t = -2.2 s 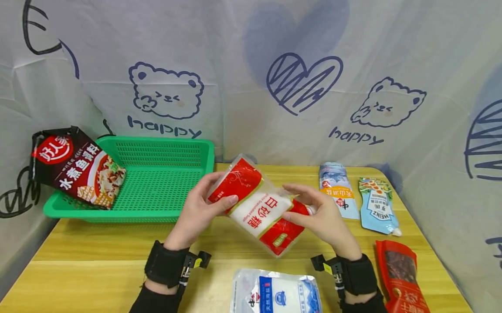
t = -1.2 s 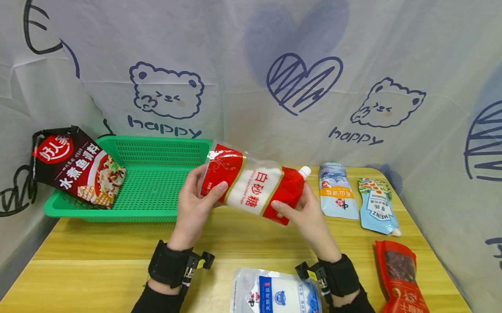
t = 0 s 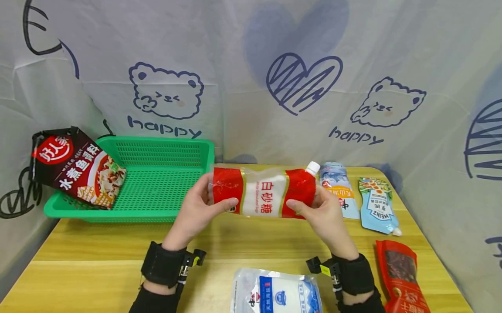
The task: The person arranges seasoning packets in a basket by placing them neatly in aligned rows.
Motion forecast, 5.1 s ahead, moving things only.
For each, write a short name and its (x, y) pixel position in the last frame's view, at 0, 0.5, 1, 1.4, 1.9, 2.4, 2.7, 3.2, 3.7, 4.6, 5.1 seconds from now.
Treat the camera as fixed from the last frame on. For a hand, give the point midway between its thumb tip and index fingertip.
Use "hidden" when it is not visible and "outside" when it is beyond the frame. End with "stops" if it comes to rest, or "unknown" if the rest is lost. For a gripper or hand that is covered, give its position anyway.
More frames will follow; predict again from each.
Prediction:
red and white sugar pouch with spout: (263, 192) (263, 198) (263, 190) (262, 179) (267, 178) (270, 180) (270, 181) (259, 193) (256, 190) (248, 182) (241, 198)
left hand: (231, 186) (235, 193) (233, 187) (230, 180) (235, 183) (238, 186) (234, 187) (246, 197) (245, 199) (238, 186) (213, 169)
right hand: (288, 190) (287, 190) (295, 181) (292, 179) (278, 186) (280, 187) (283, 187) (271, 194) (270, 191) (262, 196) (259, 206)

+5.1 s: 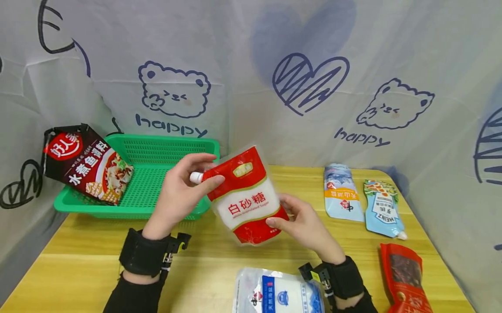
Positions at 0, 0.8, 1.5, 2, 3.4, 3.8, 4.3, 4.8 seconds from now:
red and white sugar pouch with spout: (246, 197) (237, 203) (174, 140) (138, 139) (118, 165) (124, 163) (124, 164) (112, 162)
left hand: (219, 168) (229, 177) (162, 114) (132, 112) (108, 142) (117, 143) (123, 135) (168, 136)
right hand: (264, 205) (256, 210) (245, 186) (222, 178) (211, 186) (212, 187) (214, 189) (232, 186)

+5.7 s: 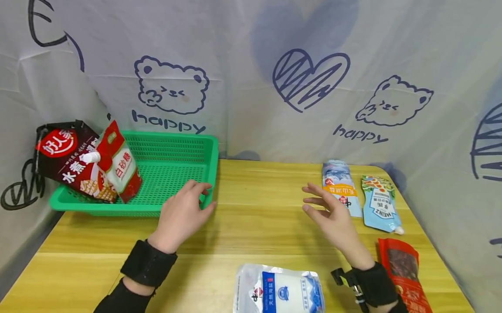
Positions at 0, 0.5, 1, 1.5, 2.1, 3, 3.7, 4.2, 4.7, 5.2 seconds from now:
red dried chili packet: (405, 277) (405, 277) (405, 277) (400, 282) (374, 258) (328, 216) (286, 216) (269, 223) (262, 230) (258, 234)
left hand: (214, 194) (212, 199) (212, 199) (212, 199) (212, 198) (211, 198) (211, 199) (218, 190) (243, 189) (246, 192)
right hand: (301, 193) (362, 206) (397, 243) (401, 254) unknown

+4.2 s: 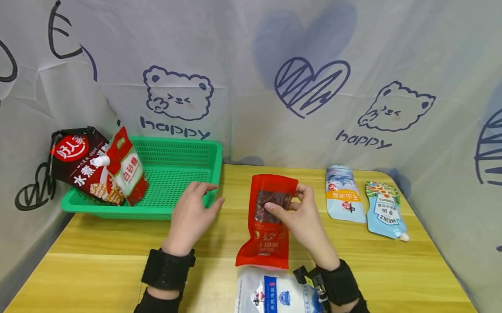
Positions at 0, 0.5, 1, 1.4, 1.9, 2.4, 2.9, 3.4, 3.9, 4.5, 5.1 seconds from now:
red dried chili packet: (268, 222) (261, 229) (258, 234) (256, 225) (249, 207) (253, 207) (258, 219) (258, 208) (255, 192) (256, 194) (259, 211)
left hand: (221, 193) (245, 192) (249, 195) (241, 188) (222, 176) (225, 181) (234, 194) (228, 189) (218, 181) (221, 184) (235, 208)
right hand: (276, 193) (266, 200) (260, 203) (262, 200) (262, 203) (268, 207) (272, 214) (281, 193) (279, 191) (277, 194) (278, 203)

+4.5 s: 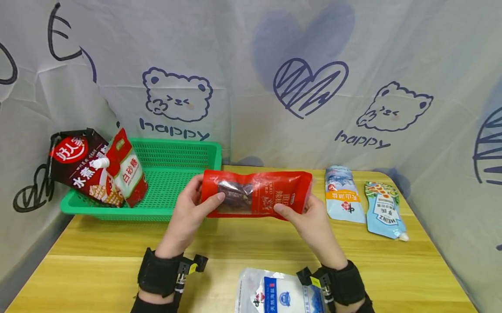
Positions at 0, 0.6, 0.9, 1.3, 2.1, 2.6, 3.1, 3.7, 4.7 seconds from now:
red dried chili packet: (255, 194) (259, 211) (259, 214) (261, 208) (260, 192) (258, 187) (246, 202) (238, 210) (172, 147)
left hand: (221, 185) (235, 208) (239, 214) (238, 210) (240, 201) (241, 200) (228, 189) (225, 192) (157, 141)
right hand: (276, 195) (278, 203) (275, 206) (282, 193) (267, 196) (257, 201) (254, 210) (252, 216) (238, 180)

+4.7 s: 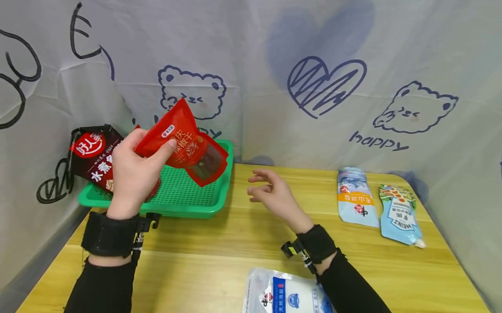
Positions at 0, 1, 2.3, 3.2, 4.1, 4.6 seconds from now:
red dried chili packet: (185, 145) (167, 165) (160, 168) stops
left hand: (171, 139) (160, 151) (150, 148) (209, 184) (225, 202) (225, 201)
right hand: (249, 179) (225, 187) (224, 187) (238, 193) (282, 223) (294, 264)

